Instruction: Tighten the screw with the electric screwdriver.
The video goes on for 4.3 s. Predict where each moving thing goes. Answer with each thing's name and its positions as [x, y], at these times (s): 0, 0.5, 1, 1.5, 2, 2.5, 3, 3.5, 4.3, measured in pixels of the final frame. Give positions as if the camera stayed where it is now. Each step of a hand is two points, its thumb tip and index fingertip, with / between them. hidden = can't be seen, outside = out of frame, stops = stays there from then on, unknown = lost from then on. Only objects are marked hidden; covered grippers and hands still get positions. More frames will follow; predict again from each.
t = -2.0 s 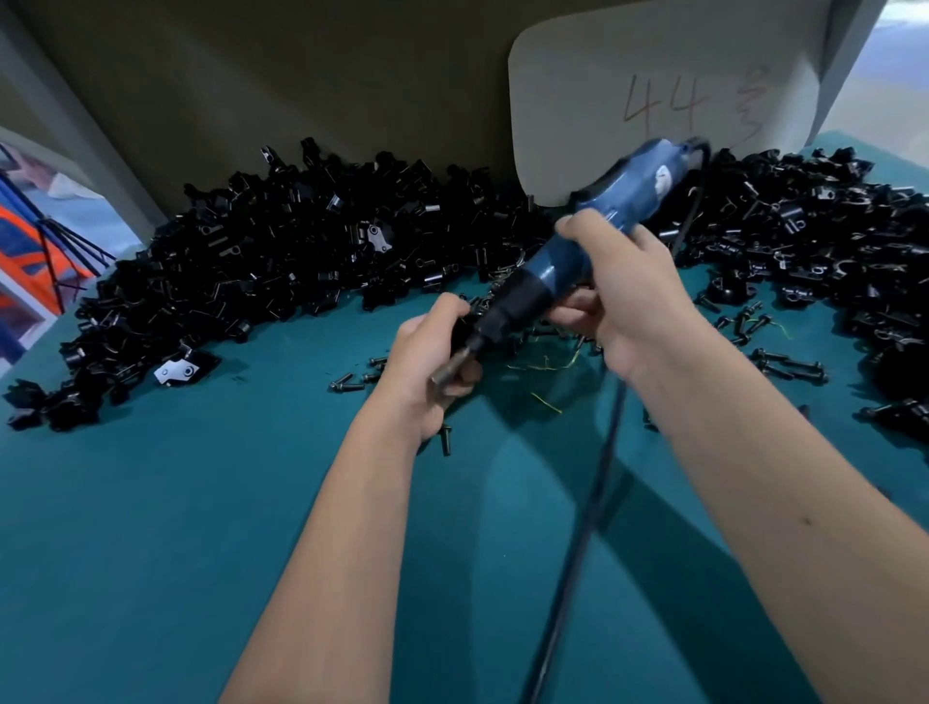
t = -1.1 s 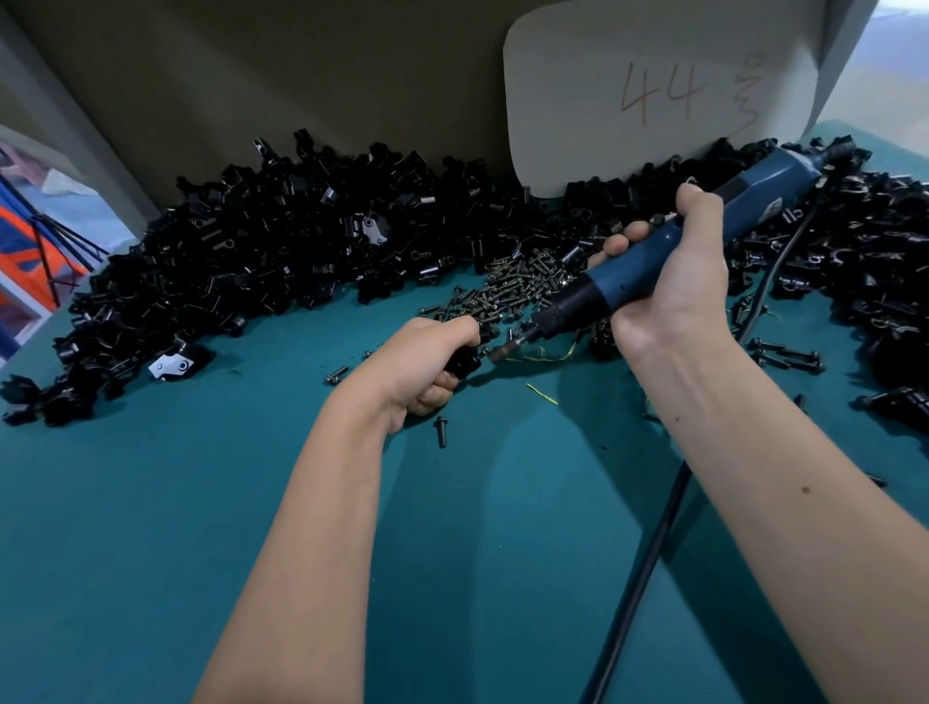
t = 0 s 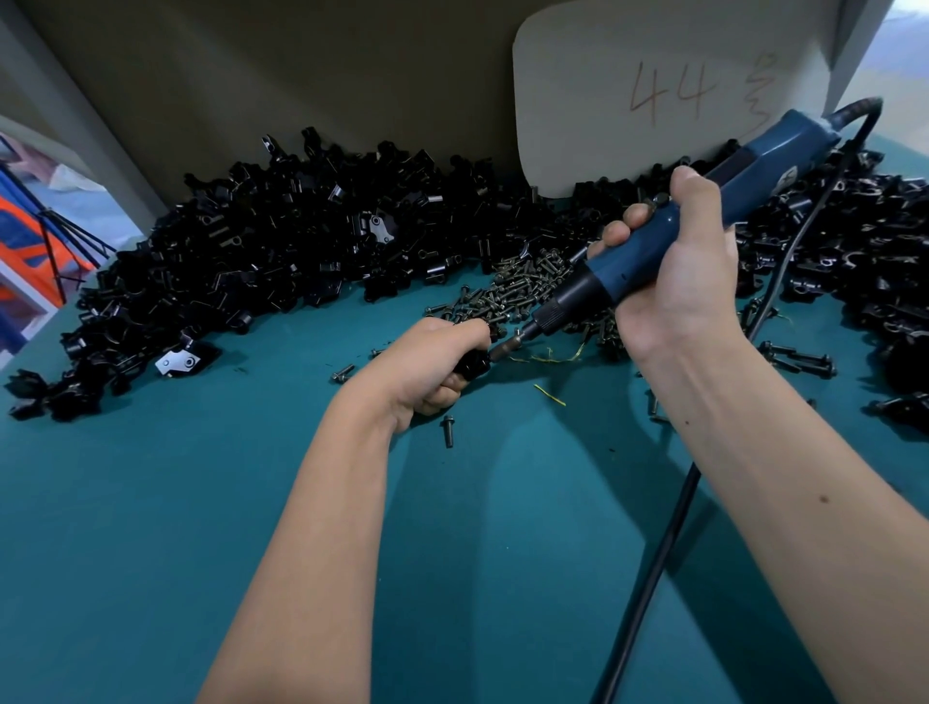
blue electric screwdriver: [660, 240] [656, 243] [656, 241] [690, 195] [714, 207] [686, 237] [686, 240] [598, 282] [540, 351]
black plastic clamp part: [472, 363] [471, 363] [470, 362] [466, 372] [456, 353] [485, 330] [483, 332] [453, 307] [495, 313]
dark metal screw: hidden hidden hidden [657, 158] [714, 148] [703, 186] hidden hidden [506, 285]
left hand: [488, 347]/[464, 357] [486, 347]/[462, 356] [487, 342]/[467, 355] [494, 348]/[467, 374] [474, 327]/[449, 364] [508, 327]/[484, 351] [509, 332]/[483, 352] [488, 284]/[467, 288] [526, 315]/[521, 296]
right hand: [655, 178]/[665, 198] [651, 183]/[659, 201] [649, 184]/[659, 200] [706, 123]/[677, 156] [834, 96]/[735, 154] [721, 156]/[695, 194] [723, 158]/[698, 200] [571, 259]/[597, 259] [514, 261]/[551, 317]

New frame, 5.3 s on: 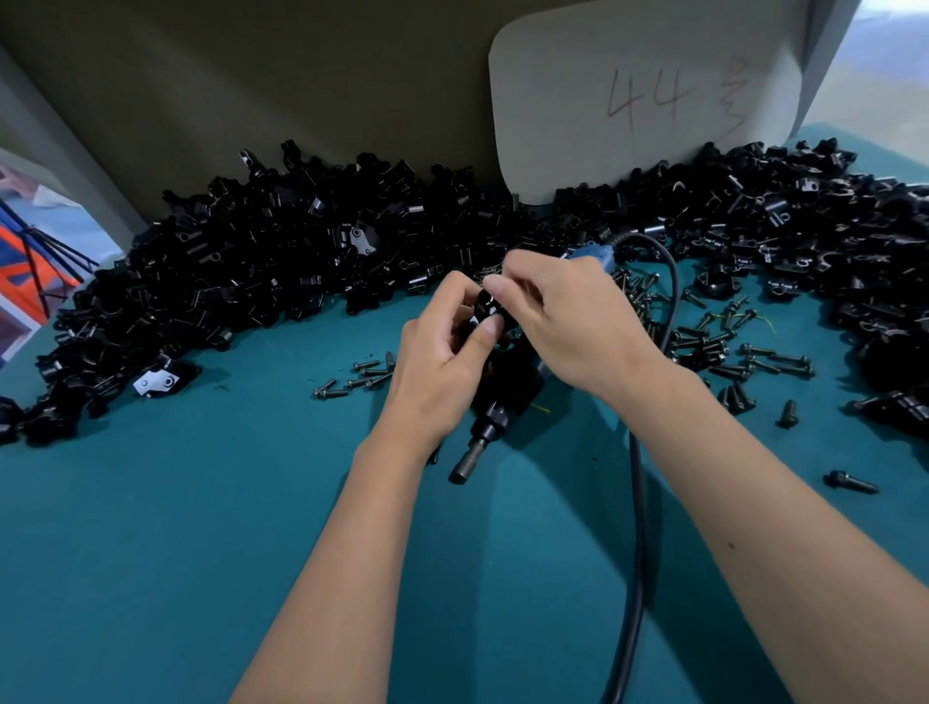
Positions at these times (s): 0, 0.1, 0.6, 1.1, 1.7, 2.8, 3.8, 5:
blue electric screwdriver: [520, 363] [520, 363] [541, 328] [569, 296] [642, 260] [638, 263] [629, 277] [635, 270]
black plastic clamp part: [480, 316] [480, 318] [452, 320] [440, 318] [430, 332] [449, 338] [445, 339] [451, 332]
left hand: [495, 313]/[491, 308] [497, 313]/[492, 308] [432, 305]/[442, 320] [424, 306]/[437, 317] [454, 332]/[424, 346] [467, 343]/[441, 358] [462, 346]/[434, 358] [471, 338]/[436, 352]
right hand: [489, 272]/[528, 314] [483, 265]/[533, 323] [524, 312]/[598, 268] [549, 280]/[580, 276] [626, 193]/[631, 212] [644, 200]/[649, 219] [628, 222]/[636, 236] [642, 211]/[648, 229]

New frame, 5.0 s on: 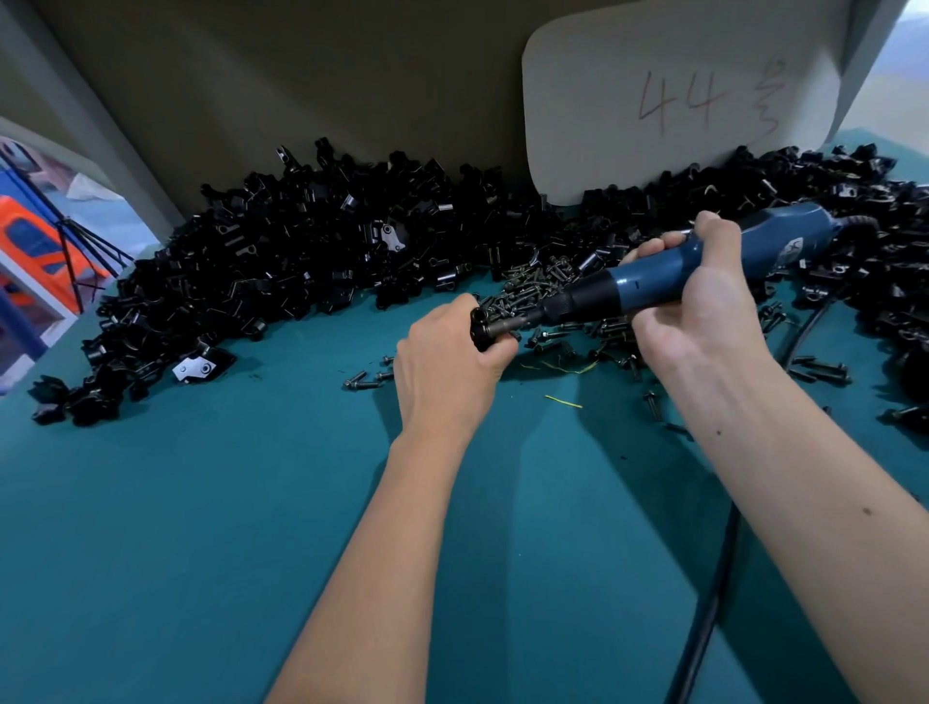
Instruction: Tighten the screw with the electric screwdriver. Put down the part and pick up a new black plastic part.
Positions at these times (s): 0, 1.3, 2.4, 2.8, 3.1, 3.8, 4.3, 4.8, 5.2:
blue electric screwdriver: [669, 271] [581, 293] [525, 341] stops
black plastic clamp part: [482, 328] [460, 326] [890, 359] hidden hidden hidden hidden hidden hidden
small black clamp half: hidden hidden hidden hidden [752, 284] [760, 215] [567, 234] [523, 259] [541, 250]
left hand: [502, 335]/[468, 347] [451, 282]/[458, 311] [888, 393]/[871, 340] outside [754, 295]/[776, 299] [699, 276]/[713, 280] [431, 282]/[422, 260] [414, 324]/[412, 285] [432, 308]/[420, 284]
right hand: [679, 213]/[682, 231] [572, 259]/[582, 275] [868, 342]/[893, 345] outside/[912, 277] [768, 296]/[727, 278] [752, 218]/[748, 213] [551, 245]/[541, 259] [527, 275]/[493, 261] [526, 258]/[525, 239]

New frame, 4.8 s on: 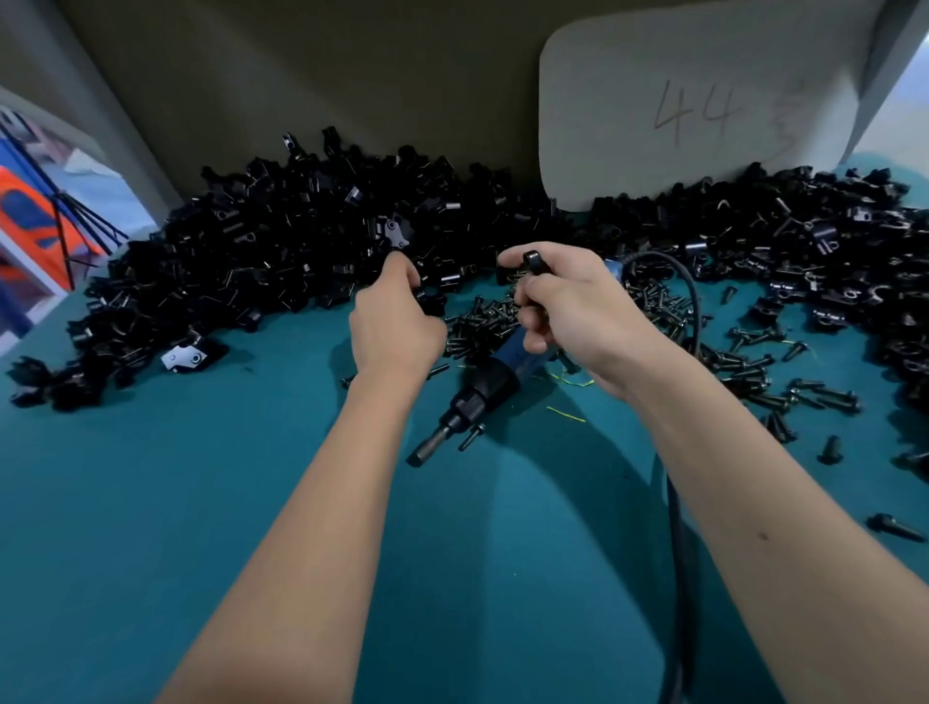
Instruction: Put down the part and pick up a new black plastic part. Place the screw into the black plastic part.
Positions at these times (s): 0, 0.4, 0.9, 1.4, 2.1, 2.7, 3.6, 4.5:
black plastic clamp half: [427, 302] [432, 304] [478, 304] [460, 290] [493, 275] [545, 275] [561, 276] [577, 287]
small black clamp half: [533, 264] [553, 257] [545, 260] [543, 260] [561, 264] [562, 278] [577, 281] [591, 294]
left hand: [415, 324]/[415, 284] [435, 308]/[425, 283] [481, 275]/[468, 296] [484, 294]/[473, 275] [522, 299]/[491, 248] [541, 281]/[540, 264] [561, 280]/[554, 267] [579, 294]/[574, 275]
right hand: [536, 282]/[502, 264] [537, 265]/[537, 244] [548, 281]/[544, 245] [545, 278]/[542, 224] [556, 270]/[544, 277] [558, 298]/[541, 279] [629, 347]/[662, 357] [626, 243]/[630, 243]

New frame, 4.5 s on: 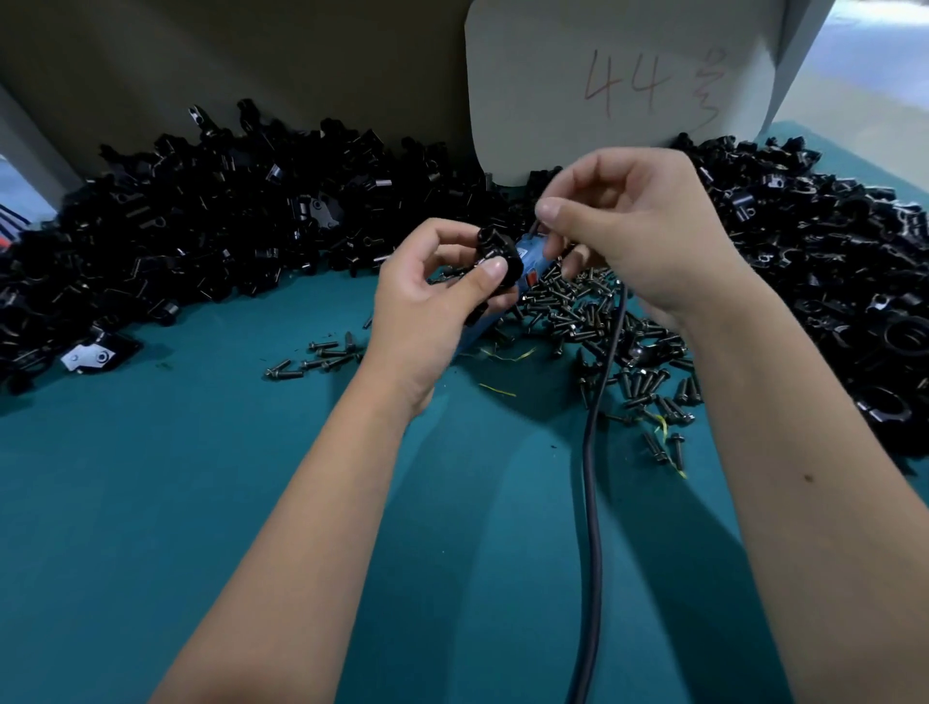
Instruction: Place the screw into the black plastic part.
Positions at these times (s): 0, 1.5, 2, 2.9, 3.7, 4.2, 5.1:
black plastic clamp half: [495, 261] [454, 259] [438, 264] [413, 266] [432, 265] [437, 265] [458, 270]
small black clamp half: [509, 267] [471, 259] [454, 259] [426, 254] [447, 256] [452, 261] [457, 252]
dark metal screw: [533, 232] [458, 224] [436, 224] [405, 231] [425, 232] [428, 236] [431, 227]
dark metal screw: hidden hidden hidden hidden [477, 242] [463, 252] [452, 259]
left hand: [498, 268]/[490, 249] [455, 246]/[442, 253] [440, 246]/[431, 252] [440, 267]/[419, 256] [457, 272]/[436, 260] [456, 276]/[442, 263] [490, 297]/[451, 277]
right hand: [542, 214]/[545, 214] [576, 371]/[597, 354] [558, 356]/[582, 369] [467, 460]/[490, 430] [484, 236]/[486, 225] [473, 253]/[471, 251] [459, 230]/[455, 233]

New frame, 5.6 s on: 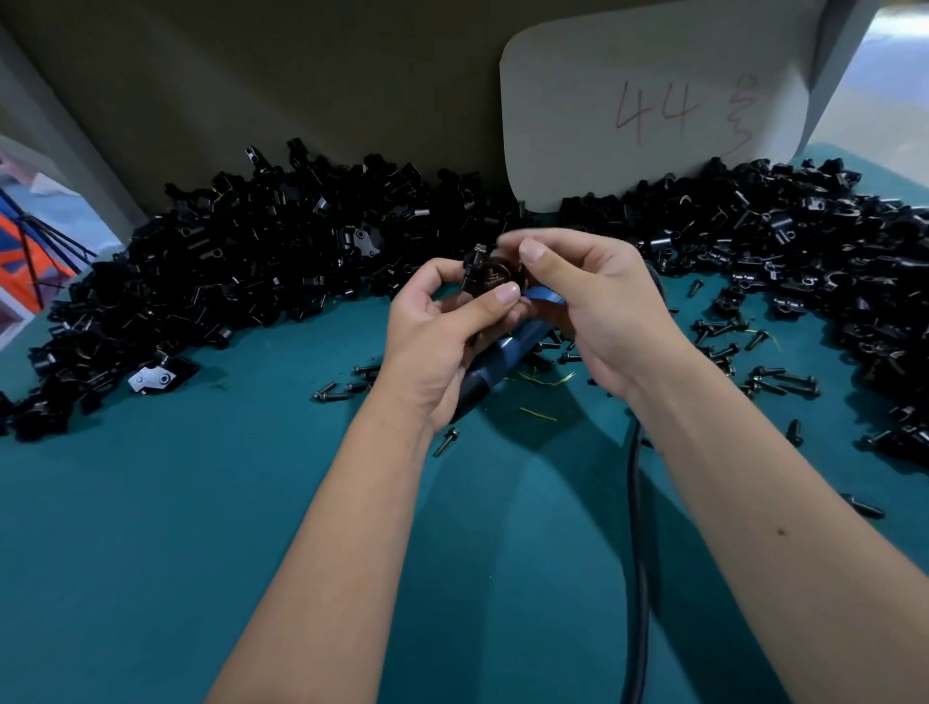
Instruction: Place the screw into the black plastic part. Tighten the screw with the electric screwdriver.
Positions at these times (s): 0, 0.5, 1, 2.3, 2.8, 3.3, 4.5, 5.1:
blue electric screwdriver: [507, 351] [507, 351] [498, 343] [628, 286] [661, 263] [655, 265] [646, 251] [641, 247]
black plastic clamp half: [491, 279] [503, 298] [392, 305] [442, 341] [450, 381] stops
small black clamp half: [504, 276] [515, 296] [401, 304] [454, 348] [458, 385] stops
dark metal screw: [479, 253] [433, 264] [391, 274] hidden hidden hidden hidden hidden
dark metal screw: [507, 278] [518, 269] hidden hidden [661, 224] [657, 228] [636, 221] [629, 216]
left hand: [514, 294]/[486, 283] [497, 248]/[504, 273] [385, 275]/[394, 308] [453, 317]/[431, 331] [471, 366]/[445, 374] stops
right hand: [528, 251]/[505, 253] [542, 206]/[536, 278] [468, 311]/[496, 316] [631, 190]/[634, 230] [655, 193]/[667, 221] [643, 204]/[658, 227] [627, 197]/[646, 209] [621, 193]/[639, 208]

